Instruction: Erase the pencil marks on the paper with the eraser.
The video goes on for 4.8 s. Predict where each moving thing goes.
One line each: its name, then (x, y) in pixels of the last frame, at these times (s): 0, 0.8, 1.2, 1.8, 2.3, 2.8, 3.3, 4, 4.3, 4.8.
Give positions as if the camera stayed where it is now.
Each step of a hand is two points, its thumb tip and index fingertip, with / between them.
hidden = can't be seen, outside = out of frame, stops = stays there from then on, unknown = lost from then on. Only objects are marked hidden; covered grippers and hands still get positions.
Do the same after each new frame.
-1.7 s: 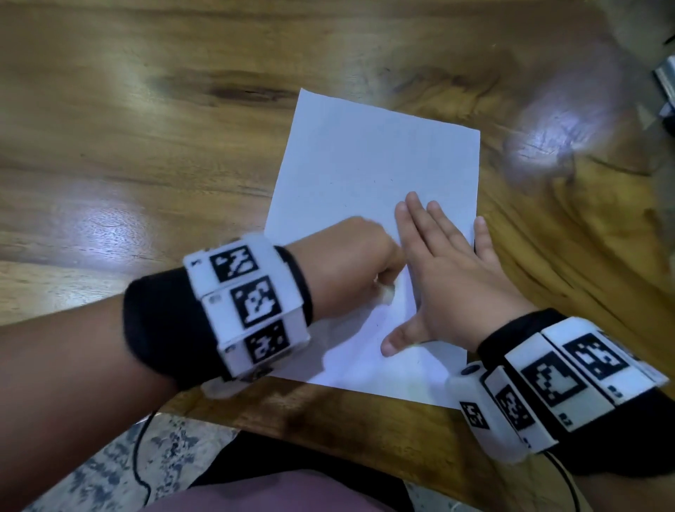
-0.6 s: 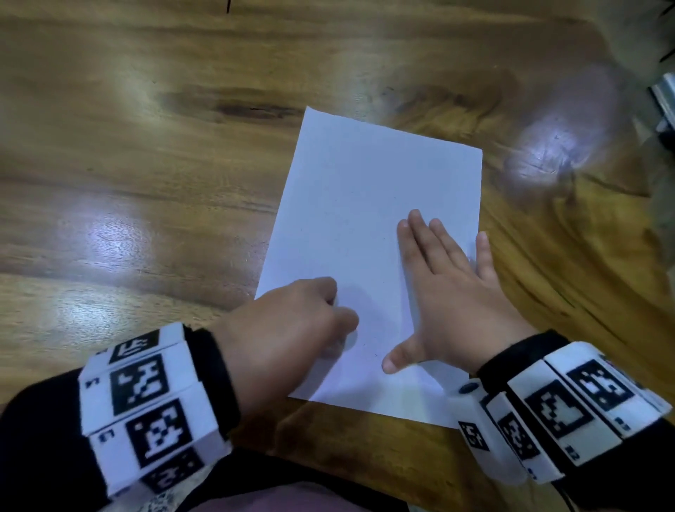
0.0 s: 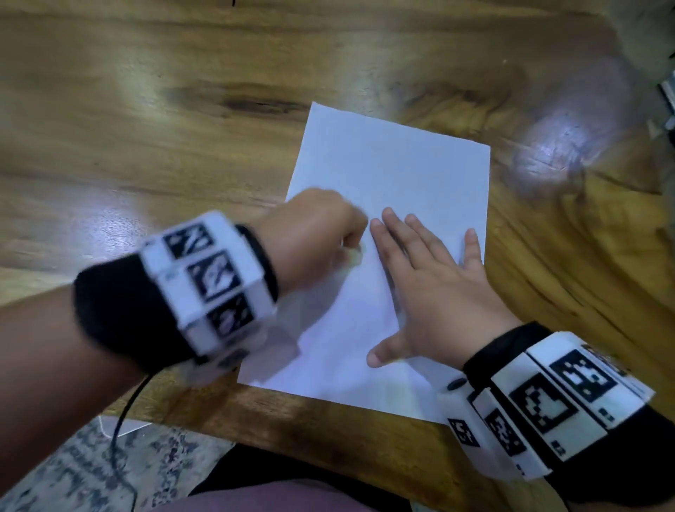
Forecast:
small white eraser: (351, 255) (356, 226) (341, 303) (348, 225) (332, 309) (339, 214) (327, 256) (310, 272) (306, 254) (331, 268)
left hand: (362, 246)/(353, 249) (363, 211)/(360, 210) (355, 291)/(345, 288) (362, 220)/(354, 220) (336, 309)/(322, 307) (351, 202)/(343, 202) (334, 245)/(321, 254) (319, 267)/(310, 266) (324, 250)/(302, 255) (340, 259)/(323, 270)
right hand: (358, 363)/(377, 215) (359, 362)/(375, 209) (360, 368)/(395, 206) (359, 368)/(393, 208) (357, 351)/(385, 202) (345, 335)/(351, 190) stops

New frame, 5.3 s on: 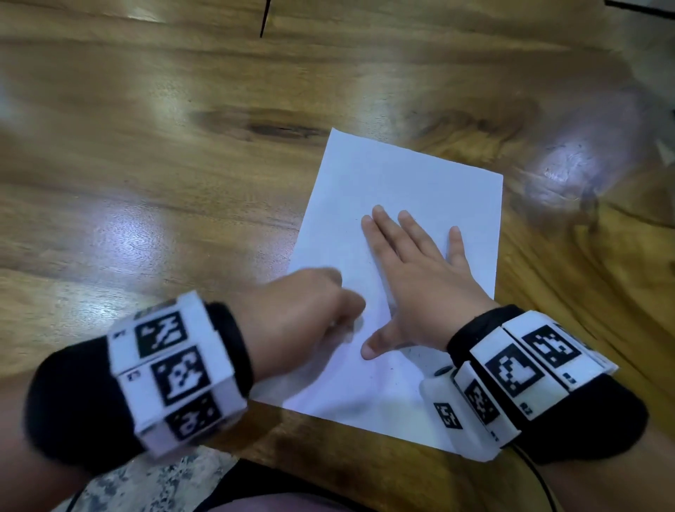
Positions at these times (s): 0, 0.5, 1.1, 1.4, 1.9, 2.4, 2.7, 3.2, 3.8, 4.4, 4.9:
small white eraser: (345, 331) (334, 331) (369, 304) (360, 310) (355, 306) (365, 340) (380, 319) (389, 311) (334, 354) (334, 255) (333, 288)
left hand: (349, 325)/(337, 331) (339, 330)/(322, 335) (378, 299)/(369, 300) (368, 312)/(362, 307) (366, 303)/(359, 300) (374, 321)/(374, 324) (384, 312)/(382, 310) (400, 299)/(394, 302) (331, 367)/(320, 361) (342, 251)/(337, 244) (343, 281)/(338, 280)
right hand: (354, 358)/(368, 213) (354, 356)/(368, 212) (362, 375)/(392, 236) (361, 375)/(395, 235) (363, 374)/(395, 237) (361, 375)/(395, 236) (362, 375)/(394, 236) (362, 377)/(394, 235) (364, 381)/(395, 235) (353, 350)/(357, 215) (351, 350)/(356, 213)

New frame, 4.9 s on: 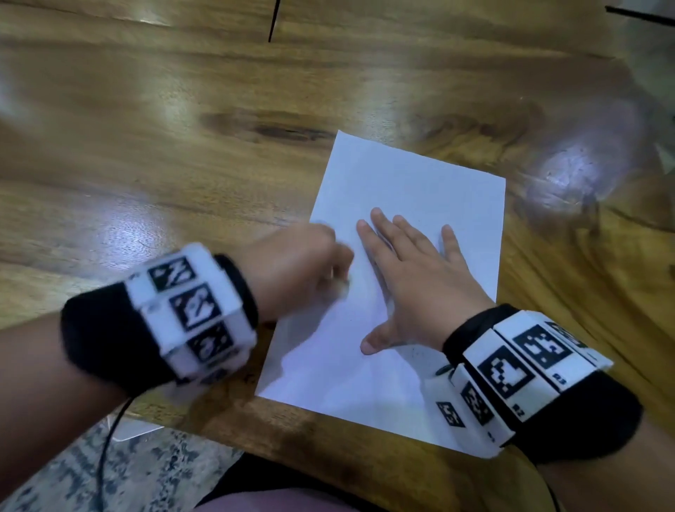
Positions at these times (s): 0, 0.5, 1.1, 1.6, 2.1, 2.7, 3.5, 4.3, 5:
small white eraser: (339, 287) (322, 285) (316, 269) (318, 303) (316, 331) (321, 323) (355, 280) (369, 245) (346, 270)
left hand: (349, 280)/(344, 280) (333, 286)/(323, 285) (327, 263)/(319, 260) (331, 303)/(320, 303) (307, 339)/(299, 344) (328, 321)/(310, 329) (363, 275)/(360, 270) (381, 240)/(374, 230) (355, 266)/(348, 262)
right hand: (355, 348)/(361, 214) (357, 347)/(349, 215) (359, 348)/(343, 217) (359, 349)/(344, 217) (358, 350)/(348, 217) (366, 375)/(366, 229) (366, 374)/(366, 228) (361, 370)/(407, 228) (363, 370)/(409, 229)

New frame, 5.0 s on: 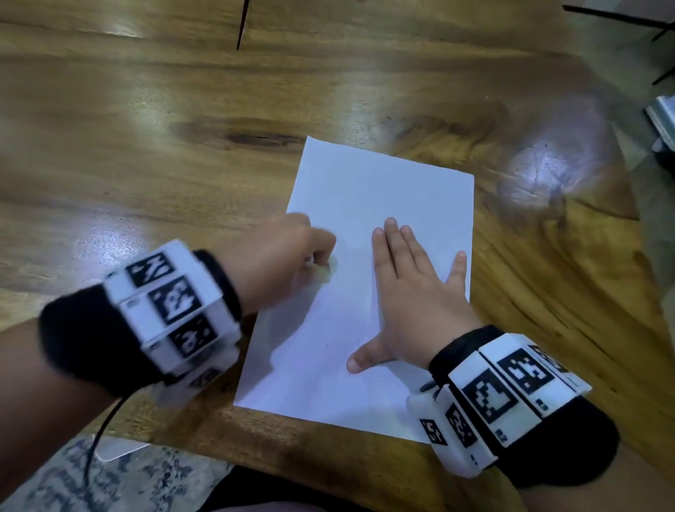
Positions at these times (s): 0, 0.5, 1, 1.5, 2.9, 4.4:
small white eraser: (321, 272) (343, 250) (321, 298) (321, 335) (319, 319) (304, 300)
left hand: (330, 268)/(322, 264) (353, 241)/(349, 232) (330, 298)/(322, 296) (336, 330)/(326, 328) (315, 314)/(306, 316) (317, 291)/(305, 296)
right hand: (342, 371)/(383, 229) (341, 372)/(382, 230) (339, 373)/(382, 229) (340, 373)/(381, 229) (353, 396)/(370, 248) (357, 392)/(346, 248)

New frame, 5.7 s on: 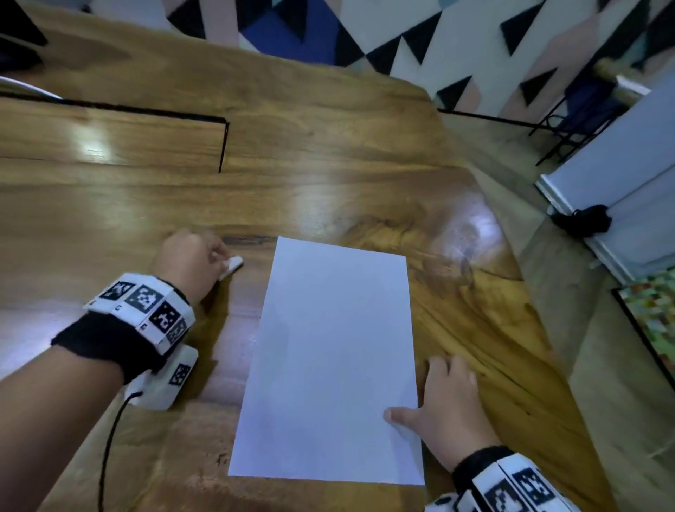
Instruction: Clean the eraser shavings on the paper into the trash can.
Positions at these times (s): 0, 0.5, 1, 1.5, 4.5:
white sheet of paper: (334, 348) (332, 351) (313, 377) (299, 389) outside
left hand: (224, 263)/(227, 256) (235, 498)/(239, 394) (245, 472)/(258, 457) (179, 491)/outside outside
right hand: (381, 400)/(422, 358) (379, 394)/(420, 368) (353, 445)/(365, 351) (341, 457)/(346, 358) outside

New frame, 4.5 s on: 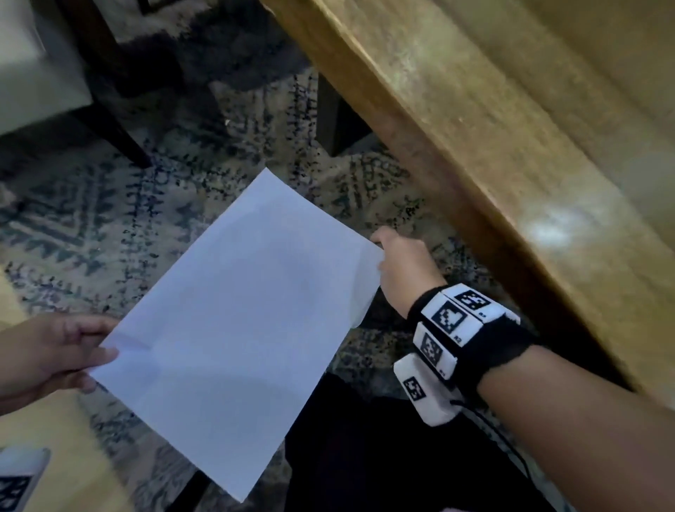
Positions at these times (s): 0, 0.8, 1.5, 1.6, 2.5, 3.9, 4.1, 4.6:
white sheet of paper: (248, 322) (283, 316) (290, 302) (288, 303) (289, 302) (285, 316) (284, 310) (284, 305)
white plastic trash can: (361, 301) (335, 279) stops
left hand: (107, 363)/(119, 342) (228, 328)/(245, 318) (256, 321)/(264, 309) (254, 321)/(261, 308) (247, 312)/(262, 297) (235, 316)/(255, 302) stops
right hand: (389, 256)/(373, 245) (358, 297)/(359, 283) (280, 324)/(275, 294) (294, 317)/(293, 292) (261, 328)/(255, 290) (300, 297)/(305, 267) (279, 301)/(278, 268) (269, 335)/(267, 297)

